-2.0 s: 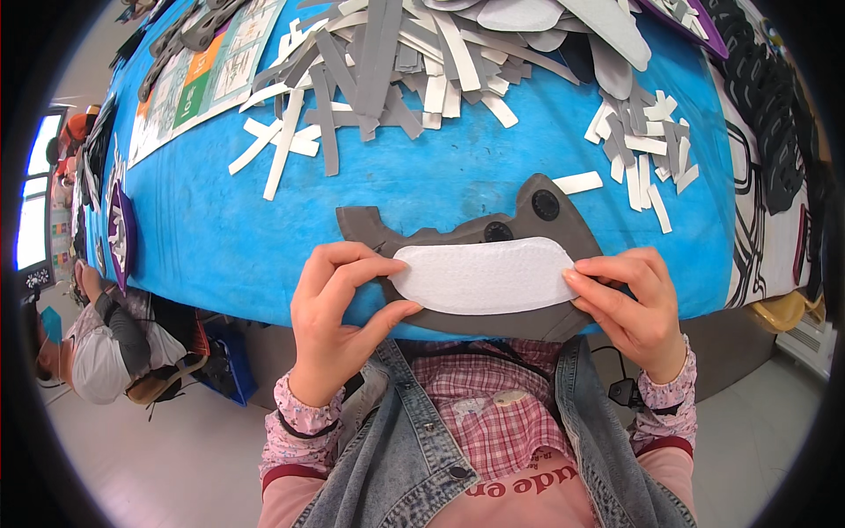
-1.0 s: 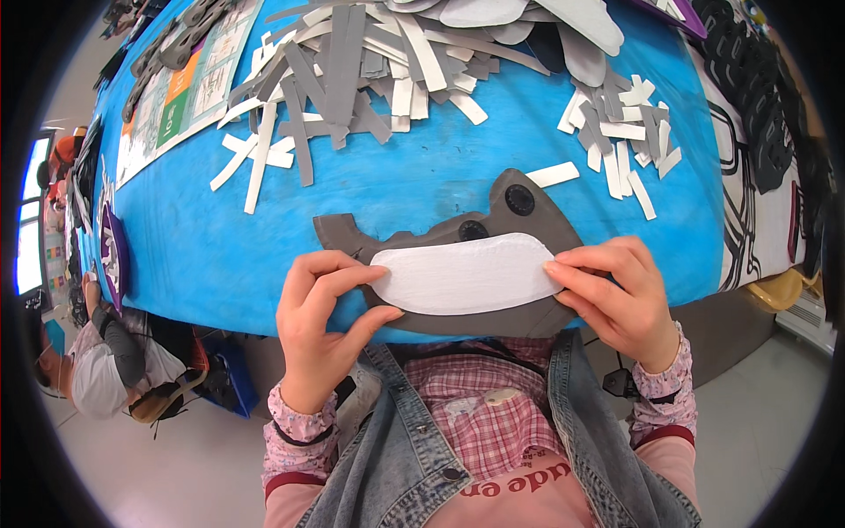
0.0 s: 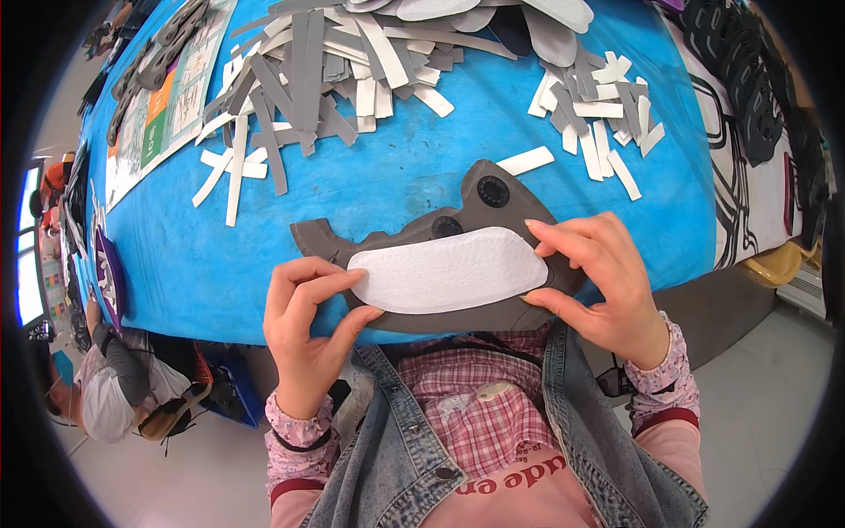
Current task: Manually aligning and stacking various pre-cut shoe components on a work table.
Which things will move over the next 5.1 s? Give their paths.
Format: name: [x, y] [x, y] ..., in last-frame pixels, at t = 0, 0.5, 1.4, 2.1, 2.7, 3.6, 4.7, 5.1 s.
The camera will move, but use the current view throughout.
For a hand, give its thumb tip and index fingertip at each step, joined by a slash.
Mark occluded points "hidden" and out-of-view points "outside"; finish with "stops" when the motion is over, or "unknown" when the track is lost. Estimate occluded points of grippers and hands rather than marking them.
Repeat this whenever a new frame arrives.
white oval fabric pad: [446, 271] [447, 271] [445, 271] [441, 272] [442, 269] [432, 261] [437, 251] [452, 242]
left hand: [377, 310]/[350, 274] [379, 310]/[350, 276] [378, 310]/[353, 274] [374, 311]/[348, 276] [370, 305]/[348, 272] [441, 342]/[429, 270] [375, 327]/[308, 264] [361, 311]/[294, 271]
right hand: [537, 297]/[535, 224] [538, 294]/[534, 234] [537, 293]/[528, 254] [535, 296]/[524, 255] [585, 291]/[576, 268] [466, 356]/[480, 266] [488, 333]/[485, 265] [544, 255]/[576, 201]

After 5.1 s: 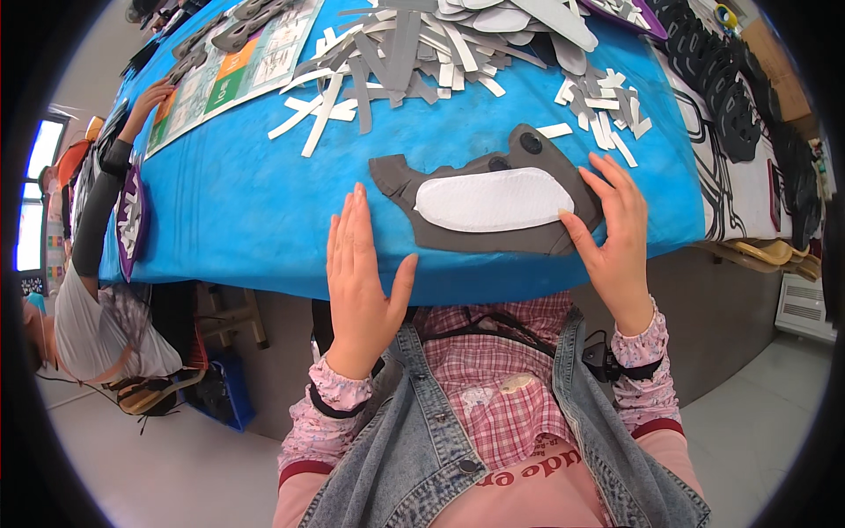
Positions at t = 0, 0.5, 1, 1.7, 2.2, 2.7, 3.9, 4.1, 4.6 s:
white oval fabric pad: [492, 201] [478, 248] [495, 293] [460, 281] [458, 274] [561, 221] hidden hidden hidden
dark grey shoe upper panel: [526, 161] [518, 213] [540, 260] [560, 291] [567, 264] [652, 240] [744, 136] stops
left hand: [408, 252]/[363, 195] [483, 261]/[429, 142] [508, 291]/[432, 132] [495, 280]/[431, 129] [428, 279]/[361, 145] [456, 299]/[293, 187] [326, 187]/[299, 115] [255, 116]/[243, 97] [239, 134]/[257, 127]
right hand: [566, 214]/[589, 167] [565, 251]/[569, 224] [594, 246]/[557, 214] [537, 302]/[546, 272] [547, 290]/[552, 256] [613, 245]/[626, 206] [710, 161]/[730, 142] [679, 176]/[694, 150] [678, 178]/[681, 158]

